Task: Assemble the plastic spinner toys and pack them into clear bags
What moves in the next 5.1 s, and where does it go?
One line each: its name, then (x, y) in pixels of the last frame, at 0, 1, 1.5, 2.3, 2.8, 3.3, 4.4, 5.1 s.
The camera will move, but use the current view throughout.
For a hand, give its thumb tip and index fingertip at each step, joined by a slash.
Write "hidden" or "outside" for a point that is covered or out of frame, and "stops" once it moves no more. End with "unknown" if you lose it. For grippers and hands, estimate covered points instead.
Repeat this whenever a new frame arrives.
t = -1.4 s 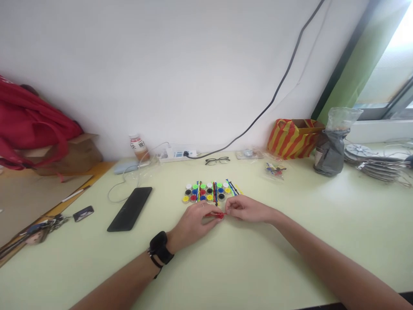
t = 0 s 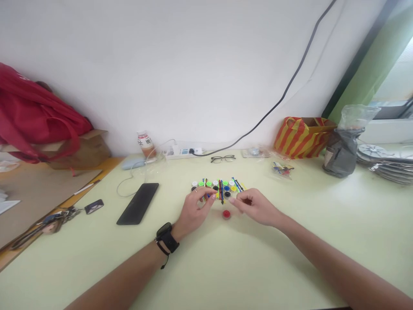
red plastic stick: (225, 199) (262, 176) (267, 182) stops
red plastic disc: (226, 214) hidden hidden hidden hidden hidden (265, 183) (265, 183)
black plastic disc: (227, 195) (227, 195) (227, 195) (228, 196) (226, 212) (224, 219) (222, 205) (221, 201)
black plastic stick: (240, 186) (240, 186) (240, 186) (244, 187) (241, 186) (244, 191) (228, 204) (222, 202)
left hand: (215, 196)/(217, 195) (218, 202)/(221, 204) (219, 205)/(223, 207) (231, 223)/(235, 202) (226, 217)/(230, 216) (230, 224)/(226, 220) (226, 211)/(230, 204) (223, 208)/(220, 202)
right hand: (229, 203)/(243, 215) (262, 177)/(260, 177) (249, 186)/(245, 185) (248, 186)/(246, 188) (244, 185)/(245, 189) (238, 194)/(243, 195) (229, 205)/(226, 206) (224, 210)/(218, 202)

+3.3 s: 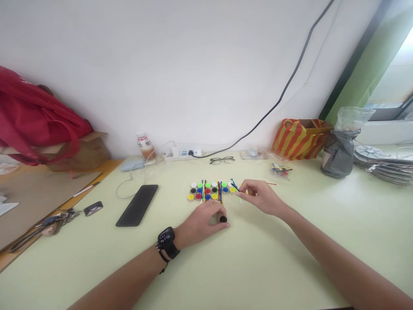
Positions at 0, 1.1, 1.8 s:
black plastic disc: (223, 220) (221, 206) (220, 202)
black plastic stick: (241, 192) (226, 204) (220, 203)
left hand: (229, 225)/(225, 221) (225, 212)/(229, 205) (222, 209)/(219, 203)
right hand: (236, 194)/(242, 196) (227, 205)/(224, 206) (223, 211)/(217, 203)

